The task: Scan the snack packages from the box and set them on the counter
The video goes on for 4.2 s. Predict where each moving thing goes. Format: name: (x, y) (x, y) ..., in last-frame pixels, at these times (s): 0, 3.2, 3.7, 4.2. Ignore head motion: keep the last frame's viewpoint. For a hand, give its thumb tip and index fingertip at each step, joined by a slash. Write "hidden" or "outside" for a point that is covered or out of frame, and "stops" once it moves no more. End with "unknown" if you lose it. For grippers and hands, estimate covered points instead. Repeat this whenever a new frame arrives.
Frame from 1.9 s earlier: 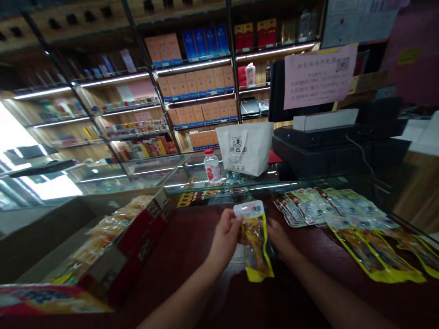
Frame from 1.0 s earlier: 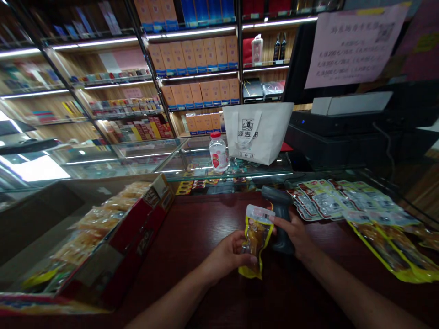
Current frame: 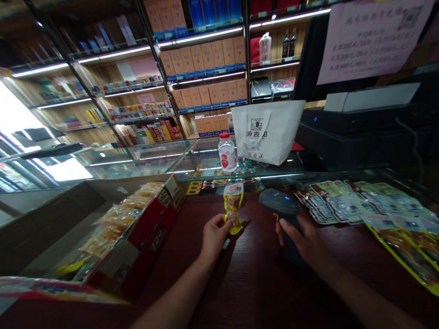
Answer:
dark handheld barcode scanner: (287, 221) (281, 211) (282, 213) hidden
yellow-edged snack pouch: (408, 252) (408, 252) (398, 248) (284, 248)
left hand: (236, 219)/(233, 221) (392, 233)/(392, 237) (387, 227)/(391, 236) (276, 236)/(275, 231)
right hand: (279, 220)/(277, 227) (274, 206)/(274, 216) (273, 208)/(273, 217) unknown

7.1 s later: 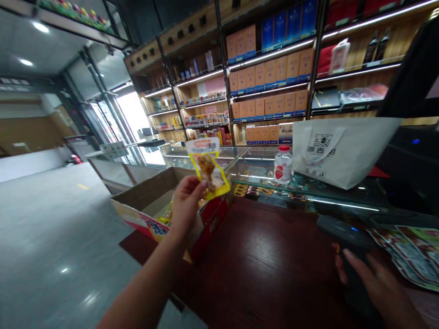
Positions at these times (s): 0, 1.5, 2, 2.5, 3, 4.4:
dark handheld barcode scanner: (351, 254) (341, 234) (343, 235) (348, 241) (353, 247) (352, 248)
yellow-edged snack pouch: outside outside outside (375, 282) (306, 249) (284, 217)
right hand: (341, 249)/(338, 255) (334, 227)/(331, 238) (334, 229)/(335, 245) unknown

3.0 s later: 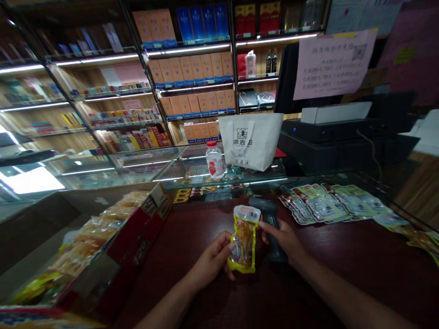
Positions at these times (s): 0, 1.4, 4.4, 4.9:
dark handheld barcode scanner: (270, 224) (269, 226) (263, 211) (268, 215)
yellow-edged snack pouch: (244, 239) (223, 216) hidden hidden
yellow-edged snack pouch: (420, 238) (420, 238) (420, 238) (390, 240)
left hand: (239, 245)/(236, 249) (224, 230)/(220, 233) outside/(436, 252) (412, 244)/(412, 250)
right hand: (259, 221)/(261, 225) (262, 226)/(262, 234) (254, 208)/(255, 215) unknown

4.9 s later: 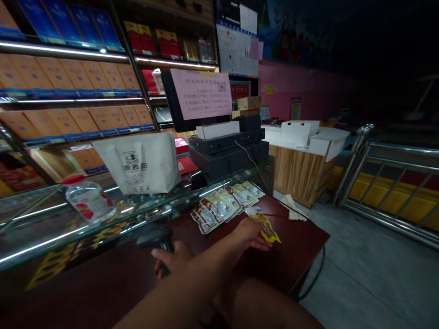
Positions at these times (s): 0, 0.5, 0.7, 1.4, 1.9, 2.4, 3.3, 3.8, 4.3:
dark handheld barcode scanner: (165, 254) (166, 259) (167, 261) (166, 263) (166, 261) (157, 266) (155, 270) (168, 267) (169, 266)
yellow-edged snack pouch: (264, 226) (166, 274) (145, 279) (164, 282) (129, 269) (128, 269) (127, 269) outside hidden
left hand: (269, 226)/(270, 230) (143, 307)/(141, 320) (126, 315)/outside (127, 318)/(134, 318) (103, 303)/(111, 301) (101, 303)/(110, 301) (101, 304)/(108, 302) outside unknown

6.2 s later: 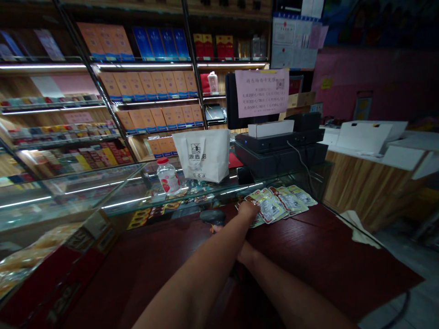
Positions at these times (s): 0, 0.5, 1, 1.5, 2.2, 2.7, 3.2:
dark handheld barcode scanner: hidden hidden (234, 242) (223, 237) (210, 244) (208, 248) (208, 248)
green and white snack packet: (252, 213) (253, 211) (210, 230) (205, 241) (168, 230) stops

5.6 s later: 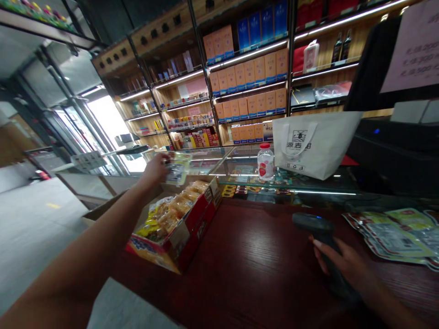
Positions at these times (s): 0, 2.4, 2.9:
dark handheld barcode scanner: (322, 242) hidden (350, 257)
green and white snack packet: (176, 168) (232, 205) (232, 205)
green and white snack packet: (388, 238) (392, 229) (348, 235)
left hand: (171, 169)/(174, 167) (383, 223)/(375, 222) (321, 227)/(308, 230)

